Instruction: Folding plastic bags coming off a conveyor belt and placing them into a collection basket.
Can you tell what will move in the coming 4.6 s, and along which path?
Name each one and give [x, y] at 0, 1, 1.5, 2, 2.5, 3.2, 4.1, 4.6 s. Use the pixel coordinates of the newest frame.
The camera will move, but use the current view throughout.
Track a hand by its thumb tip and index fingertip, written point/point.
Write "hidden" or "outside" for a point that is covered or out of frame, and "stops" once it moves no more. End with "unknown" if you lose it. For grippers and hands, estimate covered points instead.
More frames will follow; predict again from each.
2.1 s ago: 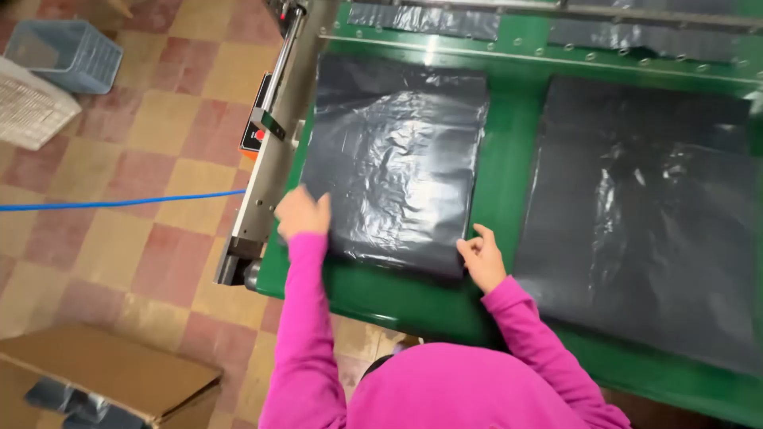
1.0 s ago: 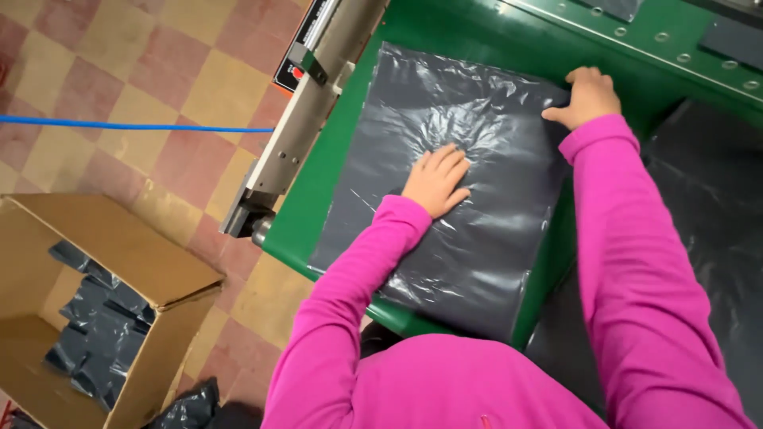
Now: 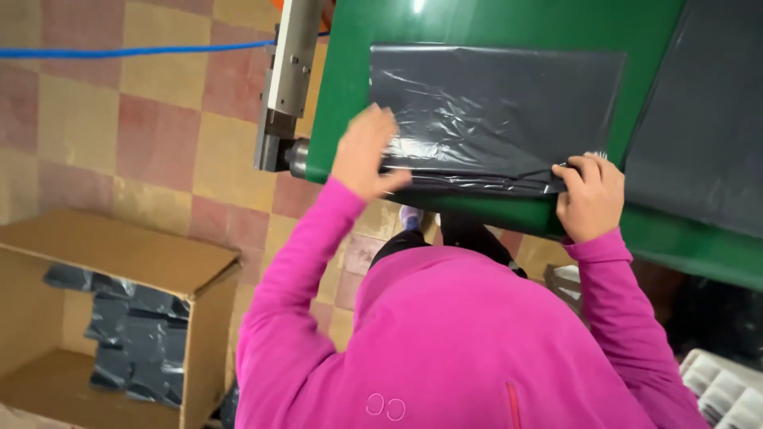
glossy black plastic bag: [495, 119] [496, 136] [475, 59] stops
wide black plastic bag: [709, 119] [709, 119] [697, 42] [655, 57] [660, 49] [682, 77] [651, 107] [688, 144]
left hand: [407, 174]/[395, 126] [453, 94]/[431, 98] outside outside outside outside [660, 149]/[649, 144] [747, 62]/[702, 71]
right hand: [569, 190]/[559, 170] [560, 195]/[540, 188] outside outside outside outside [675, 155]/[690, 126] [762, 181]/[757, 166]

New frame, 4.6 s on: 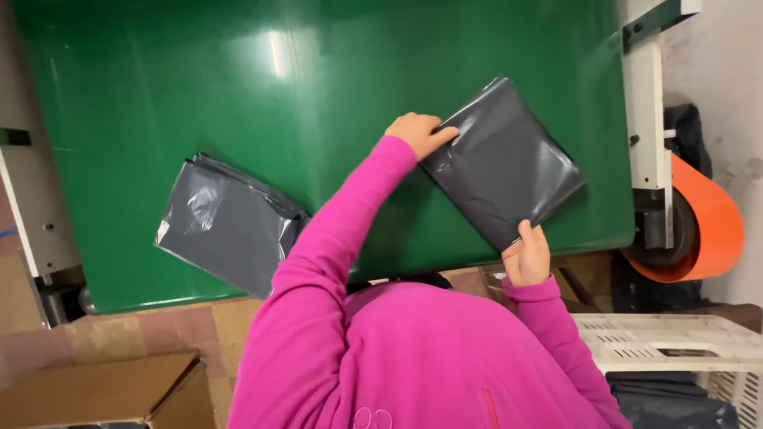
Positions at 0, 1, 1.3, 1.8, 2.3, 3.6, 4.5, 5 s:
wide black plastic bag: [503, 164] [294, 221] [283, 227] [273, 274] outside [685, 401] hidden hidden
glossy black plastic bag: hidden hidden hidden hidden hidden hidden [215, 221] [263, 287]
wide black plastic bag: hidden hidden hidden hidden hidden hidden [502, 215] [542, 284]
left hand: [456, 128]/[441, 134] [237, 194]/[220, 196] [273, 218]/[224, 189] [237, 219]/[227, 206] outside outside [280, 358]/[295, 345] [247, 392]/[260, 371]
right hand: [525, 219]/[519, 204] [339, 247]/[367, 217] [278, 294]/[283, 250] [261, 313]/[274, 256] outside/[589, 420] outside [532, 357]/[510, 316] [543, 382]/[534, 354]

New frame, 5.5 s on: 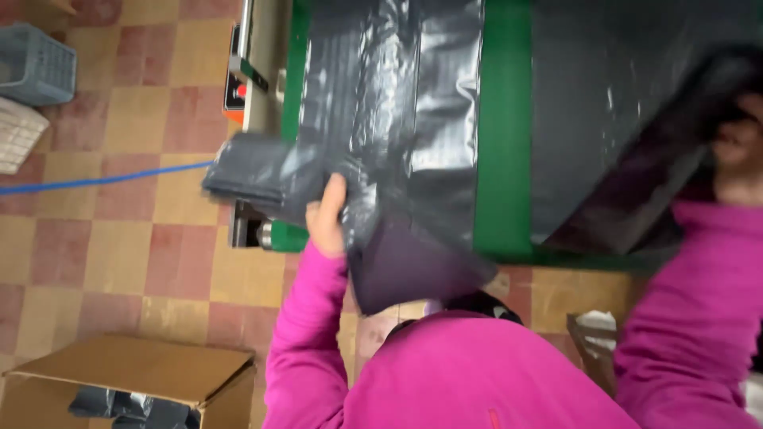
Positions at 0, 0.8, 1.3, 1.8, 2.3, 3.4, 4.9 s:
glossy black plastic bag: [381, 155] [393, 123] [378, 132] [382, 146] [407, 181] [432, 209] [416, 156]
wide black plastic bag: [632, 159] [610, 120] [610, 120] [610, 120] [610, 120] [610, 120] [567, 106]
left hand: [337, 182]/[351, 165] [302, 208]/[293, 213] [365, 167]/[351, 146] [379, 137]/[379, 124] [295, 127]/[310, 125] [363, 179]/[356, 198] outside

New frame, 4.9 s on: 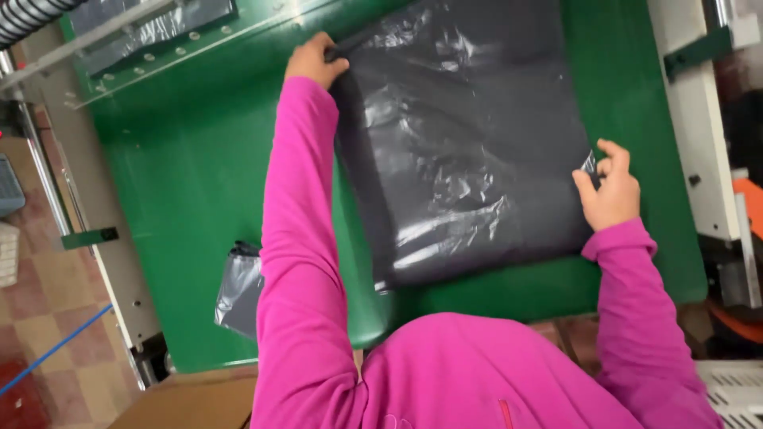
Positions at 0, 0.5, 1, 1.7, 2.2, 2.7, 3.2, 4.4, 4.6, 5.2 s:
wide black plastic bag: [465, 143] [460, 137] [447, 157] [485, 231] [543, 252] [571, 247] [385, 385] outside outside outside
left hand: [347, 64]/[332, 46] [346, 54]/[330, 45] [378, 126]/[416, 112] [430, 307]/[425, 283] [492, 202]/[491, 241] [523, 198]/[500, 186] [315, 401]/[298, 382] outside outside outside/[741, 421]

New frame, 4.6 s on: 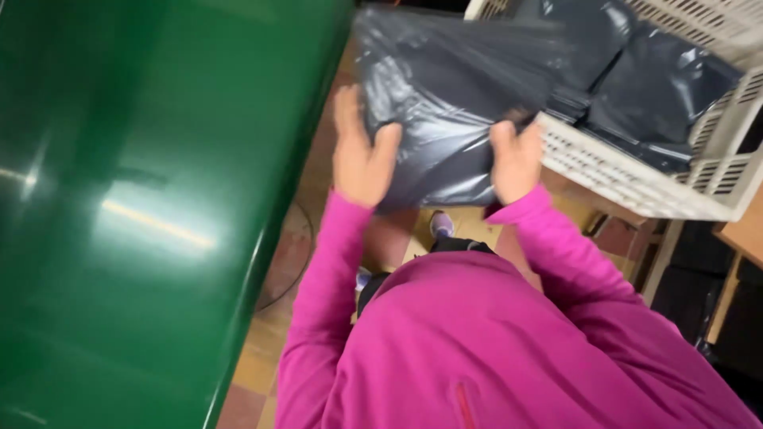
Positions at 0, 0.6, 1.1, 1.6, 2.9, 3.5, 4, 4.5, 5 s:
wide black plastic bag: [444, 107] [565, 74] [551, 54] [566, 75] hidden hidden hidden hidden hidden
glossy black plastic bag: hidden hidden hidden hidden outside [138, 345] [94, 325] [93, 360] [139, 325]
wide black plastic bag: hidden hidden hidden hidden [214, 337] [192, 148] [258, 96] stops
left hand: [394, 128]/[348, 87] [501, 72]/[484, 64] [506, 69]/[498, 62] [492, 136]/[488, 120] outside outside outside outside [113, 369]/[84, 373]
right hand: [502, 125]/[514, 105] [601, 62]/[627, 54] [575, 2]/outside [575, 12]/outside unknown

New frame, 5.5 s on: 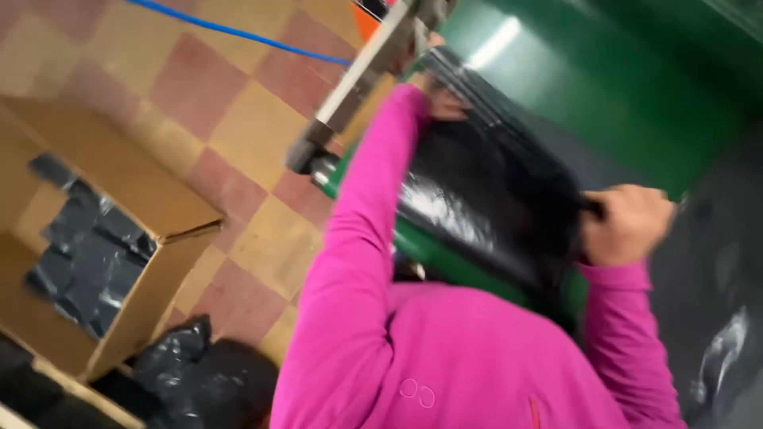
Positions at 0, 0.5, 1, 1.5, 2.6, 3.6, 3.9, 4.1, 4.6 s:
glossy black plastic bag: [501, 191] [522, 230] [527, 248] [529, 223] [509, 181] stops
wide black plastic bag: [713, 286] [713, 286] [713, 286] [713, 286] outside outside outside outside outside
left hand: [472, 87]/[478, 74] [426, 233]/[439, 195] [494, 267]/[486, 268] [533, 202]/[519, 186] [672, 215]/[683, 194] outside [722, 143]/[702, 171] [652, 143]/[668, 177] [623, 331]/[657, 309]
right hand: [588, 203]/[593, 201] [546, 313]/[545, 302] [486, 314]/[485, 299] [585, 321]/[574, 310] [734, 375]/[745, 364] outside outside outside [729, 396]/[743, 381]

